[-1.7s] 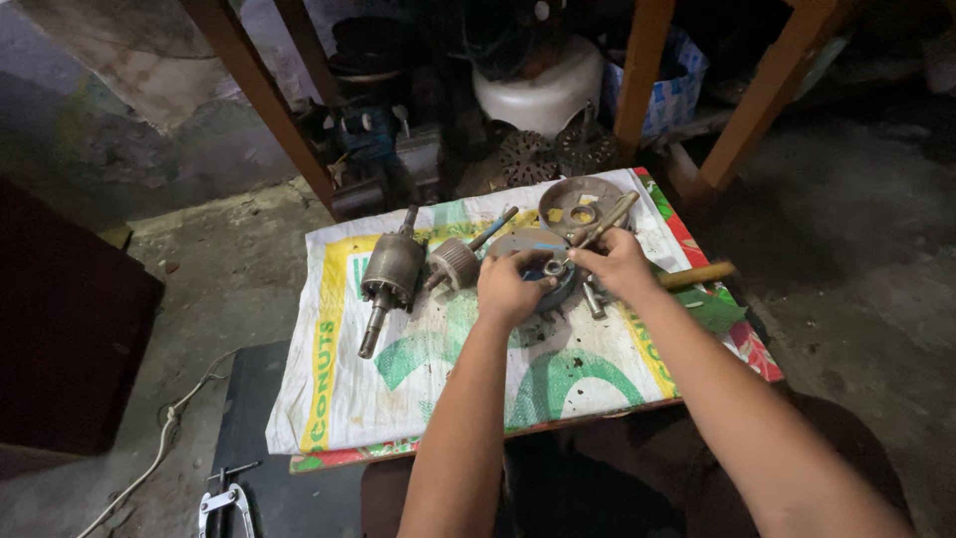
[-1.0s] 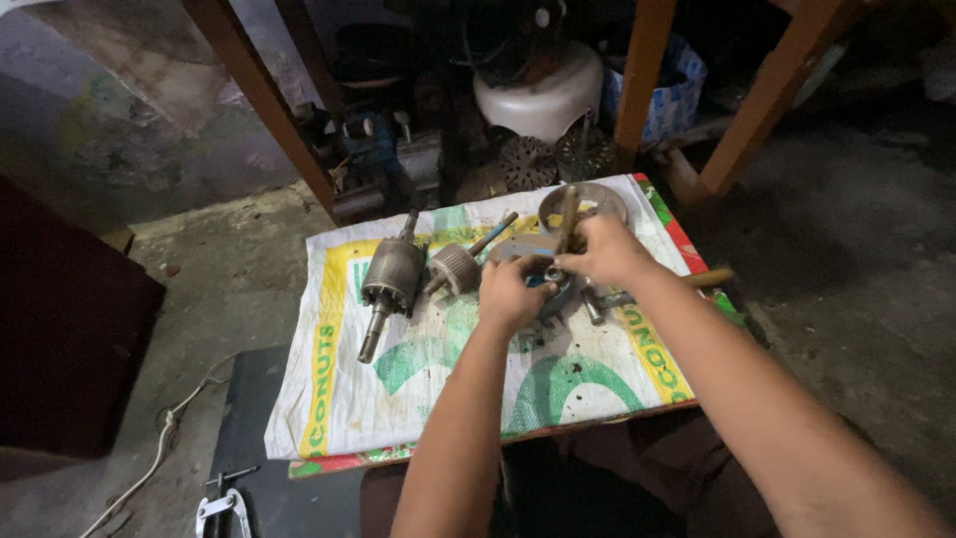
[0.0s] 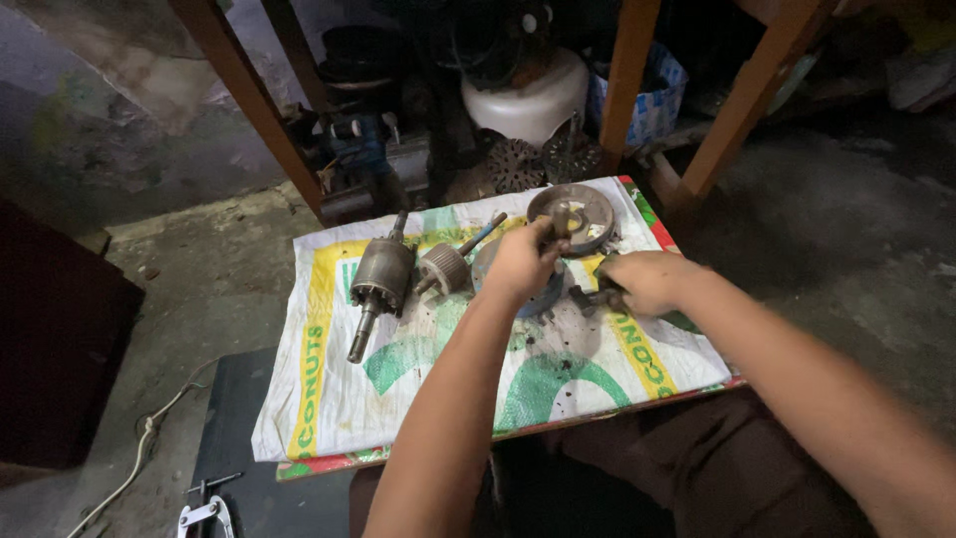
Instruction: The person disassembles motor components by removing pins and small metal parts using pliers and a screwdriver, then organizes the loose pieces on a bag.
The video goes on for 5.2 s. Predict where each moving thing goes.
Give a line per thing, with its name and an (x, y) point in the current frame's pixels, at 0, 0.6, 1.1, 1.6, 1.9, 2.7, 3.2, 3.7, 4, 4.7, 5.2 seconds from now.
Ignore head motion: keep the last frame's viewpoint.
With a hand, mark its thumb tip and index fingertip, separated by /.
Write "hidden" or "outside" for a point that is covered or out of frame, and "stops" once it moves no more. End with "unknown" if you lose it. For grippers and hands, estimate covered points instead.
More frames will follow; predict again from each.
hammer with wooden handle: (615, 297) (631, 194) (618, 166) (612, 155) (614, 165) (642, 308) stops
flat metal chisel: (560, 226) (569, 217) (566, 220) (567, 219) (566, 223) (542, 221) (532, 216) (553, 244) (565, 258) (562, 253) hidden
left hand: (568, 243)/(564, 228) (569, 243)/(569, 231) (566, 247)/(565, 237) (568, 246)/(568, 228) (568, 248)/(567, 235) (561, 253)/(549, 242) (543, 293)/(537, 264) (543, 294)/(538, 266) (543, 292)/(543, 263) (542, 291)/(545, 263) (539, 290)/(532, 267)
right hand: (615, 305)/(607, 286) (631, 178)/(614, 191) (628, 158)/(624, 164) (623, 150)/(620, 167) (621, 161)/(620, 170) (536, 229)/(541, 217) (544, 238)/(561, 222) (563, 250)/(558, 240) (581, 256)/(580, 245) (562, 264)/(574, 260) (552, 269)/(573, 259)

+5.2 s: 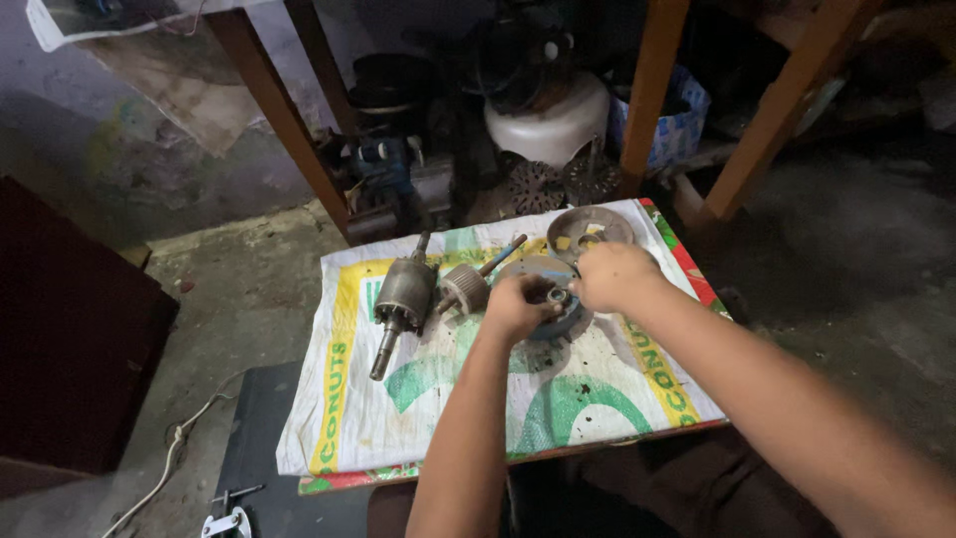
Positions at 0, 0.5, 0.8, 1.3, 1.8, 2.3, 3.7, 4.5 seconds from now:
flat metal chisel: hidden hidden hidden (577, 291) (581, 291) (609, 266) (588, 279) (618, 263)
right hand: (572, 291)/(593, 282) (589, 297)/(590, 290) (588, 292)/(588, 280) (605, 321)/(591, 290) (586, 306)/(593, 292) (606, 279)/(605, 263) (590, 306)/(582, 286) (599, 286)/(595, 272)

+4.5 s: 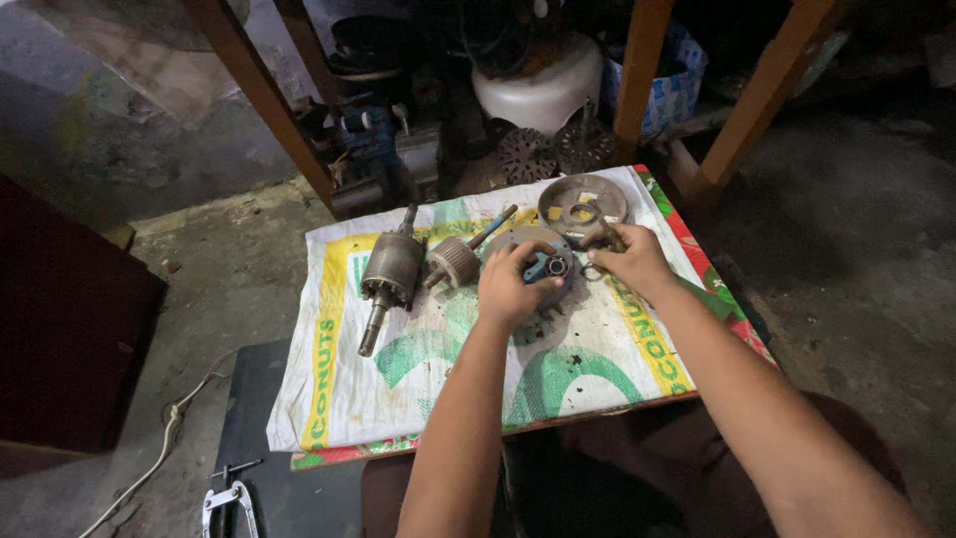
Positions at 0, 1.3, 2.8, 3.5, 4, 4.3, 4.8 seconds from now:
flat metal chisel: (609, 233) (555, 213) (542, 220) (540, 226) (538, 221) (542, 207) (569, 217)
small ball bearing: (556, 266) (534, 235) (522, 241) (524, 242) (525, 243) (526, 244) (543, 246)
left hand: (560, 286)/(547, 251) (533, 238)/(525, 208) (482, 207)/(504, 200) (476, 204)/(500, 194) (464, 206)/(498, 192) (485, 207)/(510, 197) (548, 266)/(540, 235)
right hand: (590, 257)/(585, 243) (535, 235)/(539, 238) (528, 235)/(527, 246) (522, 236)/(518, 239) (513, 234)/(512, 236) (525, 224)/(526, 231) (545, 246)/(552, 235)

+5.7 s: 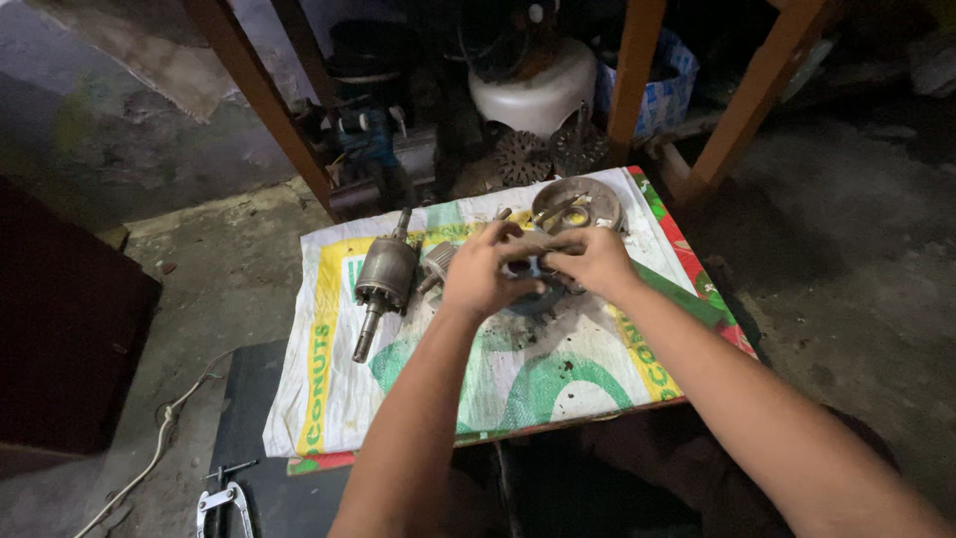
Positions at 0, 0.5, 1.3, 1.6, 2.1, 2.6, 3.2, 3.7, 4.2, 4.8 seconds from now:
blue-grey round motor end cover: (526, 273) (525, 269) (525, 269) (525, 269) (524, 270) (497, 247) stops
small ribbed rotor with blue shaft: (441, 262) (456, 266) (471, 214) (450, 252) (446, 276) (434, 281) (491, 284) (487, 280) (508, 283) (493, 281)
small ball bearing: (547, 262) (603, 262) (641, 230) (627, 243) (602, 255) (571, 269) (569, 258) (471, 228) (508, 265) (492, 265)
left hand: (538, 293)/(537, 248) (493, 283)/(439, 257) (503, 216)/(450, 205) (486, 255)/(452, 239) (471, 286)/(453, 274) (463, 289)/(445, 275) (513, 257)/(503, 260) (502, 264)/(489, 260) (527, 286)/(515, 260) (529, 296)/(506, 256)
right hand: (550, 261)/(554, 244) (603, 258)/(589, 248) (634, 230)/(629, 213) (625, 234)/(619, 224) (564, 310)/(564, 270) (558, 276)/(561, 266) (552, 265)/(566, 245) (470, 253)/(472, 212) (494, 289)/(507, 256) (504, 283)/(505, 247)

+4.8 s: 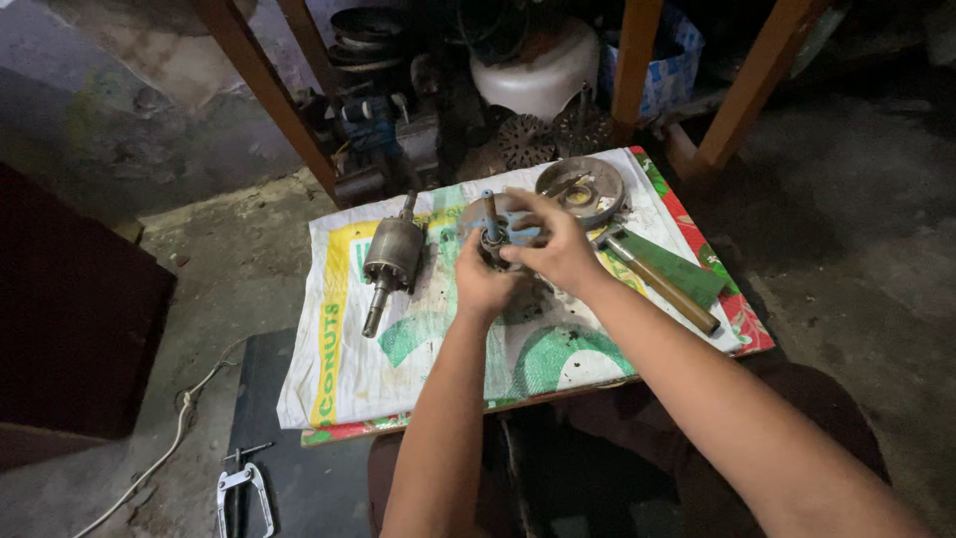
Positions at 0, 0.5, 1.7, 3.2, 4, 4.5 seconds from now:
left hand: (531, 267)/(508, 229) (502, 246)/(498, 225) (517, 255)/(503, 235) (517, 242)/(505, 223) (516, 253)/(511, 223) (506, 247)/(491, 233)
right hand: (507, 254)/(507, 220) (481, 252)/(492, 227) (482, 260)/(495, 234) (495, 239)/(493, 228) (490, 258)/(479, 233) (472, 258)/(483, 221)

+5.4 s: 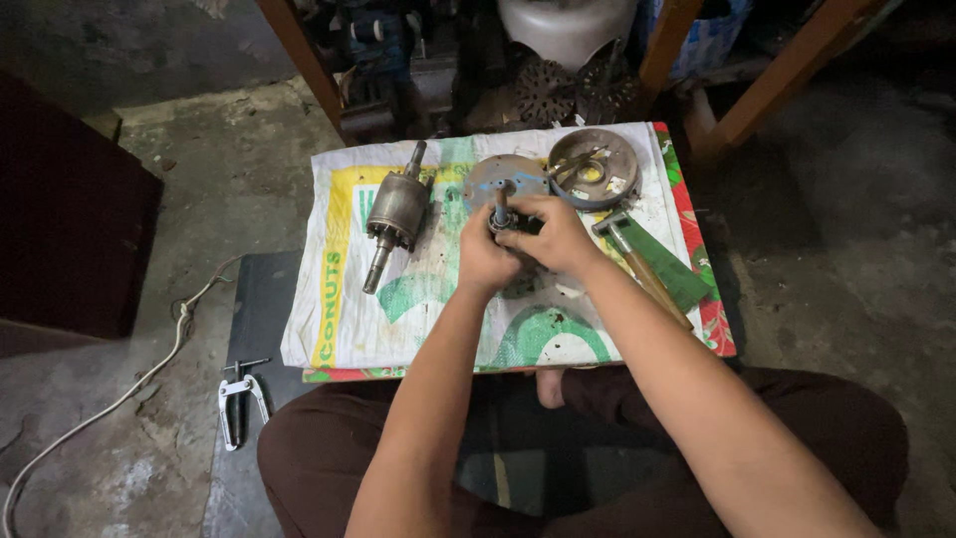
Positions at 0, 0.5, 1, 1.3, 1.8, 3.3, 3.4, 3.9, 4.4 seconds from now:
small ribbed rotor with blue shaft: (503, 232) (502, 230) (509, 224) (509, 233) (507, 228) (519, 240) (522, 242) (522, 240) (516, 236)
small ball bearing: (502, 221) (500, 221) (507, 215) (507, 222) (504, 217) (530, 226) (534, 227) (536, 223) (525, 222)
left hand: (525, 236)/(512, 215) (516, 229)/(507, 214) (526, 228)/(505, 213) (530, 245)/(513, 202) (523, 237)/(506, 206) (525, 263)/(513, 226) (521, 260)/(518, 224) (532, 267)/(524, 234) (524, 259)/(515, 225)
right hand: (501, 240)/(501, 206) (498, 235)/(499, 203) (485, 234)/(509, 207) (507, 242)/(505, 211) (501, 242)/(507, 209) (559, 241)/(557, 204) (587, 221)/(578, 198) (587, 204)/(575, 193) (535, 244)/(538, 218)

